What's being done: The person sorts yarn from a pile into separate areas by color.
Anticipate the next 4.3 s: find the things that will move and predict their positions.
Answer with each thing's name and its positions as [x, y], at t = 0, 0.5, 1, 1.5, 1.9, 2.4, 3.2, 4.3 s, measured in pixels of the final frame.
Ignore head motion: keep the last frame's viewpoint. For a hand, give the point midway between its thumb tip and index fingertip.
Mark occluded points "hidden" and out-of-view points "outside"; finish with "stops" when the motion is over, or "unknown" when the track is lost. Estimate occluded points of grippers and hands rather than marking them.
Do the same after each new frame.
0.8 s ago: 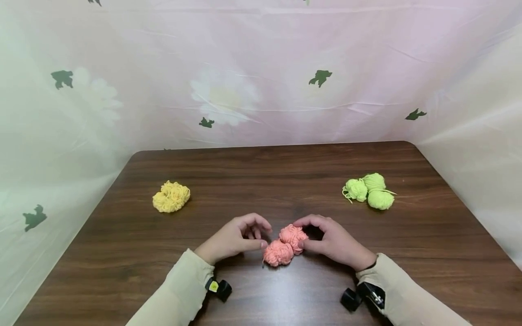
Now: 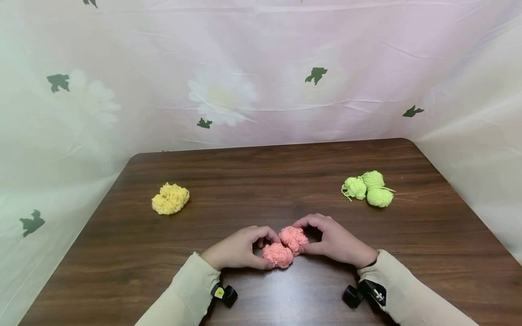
pink yarn ball: [294, 239] [294, 239] [293, 233] [290, 218] [284, 206] [283, 191] stops
pink yarn ball: [277, 255] [277, 256] [276, 255] [277, 255] [277, 255] [277, 255] [277, 254] [262, 208]
left hand: [280, 259] [279, 259] [279, 259] [278, 258] [279, 258] [279, 258] [279, 258] [264, 211]
right hand: [299, 241] [302, 243] [303, 237] [300, 221] [294, 207] [292, 193] stops

